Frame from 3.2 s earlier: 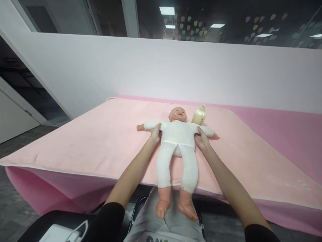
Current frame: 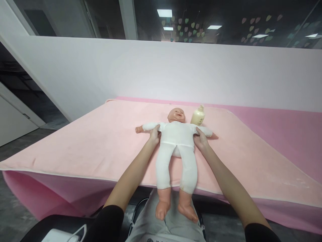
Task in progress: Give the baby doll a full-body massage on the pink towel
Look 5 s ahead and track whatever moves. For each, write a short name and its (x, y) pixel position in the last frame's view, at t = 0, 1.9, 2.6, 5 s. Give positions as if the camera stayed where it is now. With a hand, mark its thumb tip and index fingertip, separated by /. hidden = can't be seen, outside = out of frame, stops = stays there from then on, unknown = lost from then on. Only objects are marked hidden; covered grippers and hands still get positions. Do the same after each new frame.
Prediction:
right hand: (195, 128)/(195, 126) (195, 128)/(195, 126) (191, 136)/(191, 127) (198, 129)/(200, 126)

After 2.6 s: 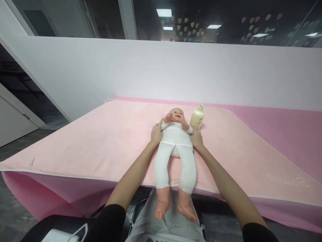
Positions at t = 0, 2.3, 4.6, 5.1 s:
left hand: (162, 131)/(160, 122) (158, 127)/(155, 125) (178, 121)/(181, 119) (197, 103)/(201, 103)
right hand: (191, 135)/(190, 126) (197, 128)/(199, 126) unknown

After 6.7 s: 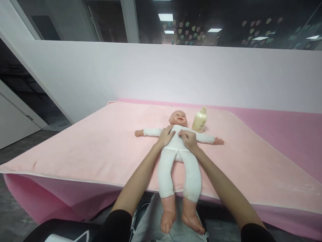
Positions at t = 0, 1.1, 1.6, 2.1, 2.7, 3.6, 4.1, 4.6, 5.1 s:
left hand: (174, 131)/(175, 125) (171, 130)/(174, 126) (175, 133)/(176, 131) (184, 141)/(190, 142) (178, 133)/(181, 132) (168, 130)/(172, 128) (186, 145)/(190, 145) (187, 142)/(188, 136) (168, 130)/(170, 128)
right hand: (180, 131)/(178, 137) (175, 133)/(174, 127) (179, 131)/(180, 126) (189, 129)/(186, 133) (186, 135)/(181, 136) (188, 130)/(184, 130) (194, 131)/(192, 135) (194, 131)/(192, 133) (177, 141)/(170, 143)

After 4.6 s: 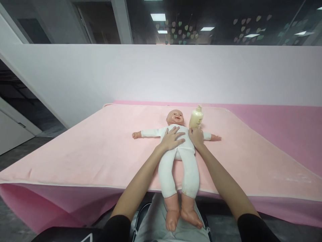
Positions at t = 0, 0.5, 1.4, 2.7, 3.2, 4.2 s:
left hand: (185, 140)/(185, 134) (165, 130)/(167, 127) (185, 147)/(189, 147) (169, 130)/(171, 125) (169, 130)/(171, 126) (183, 139)/(186, 136)
right hand: (191, 129)/(189, 131) (174, 140)/(168, 142) (186, 128)/(184, 129) (171, 139)/(167, 140) (178, 131)/(174, 131) (184, 129)/(182, 127)

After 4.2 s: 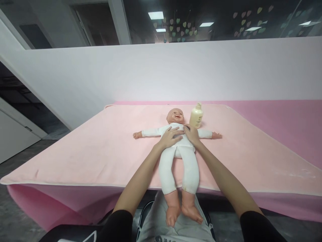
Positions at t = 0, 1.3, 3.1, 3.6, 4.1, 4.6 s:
left hand: (183, 137)/(186, 134) (156, 129)/(155, 132) (164, 130)/(157, 117) (163, 132)/(166, 121) (157, 126)/(143, 121) unknown
right hand: (184, 127)/(182, 125) (196, 127)/(198, 131) (194, 127)/(199, 119) (189, 131)/(183, 123) (194, 124)/(202, 122) (198, 127)/(205, 121)

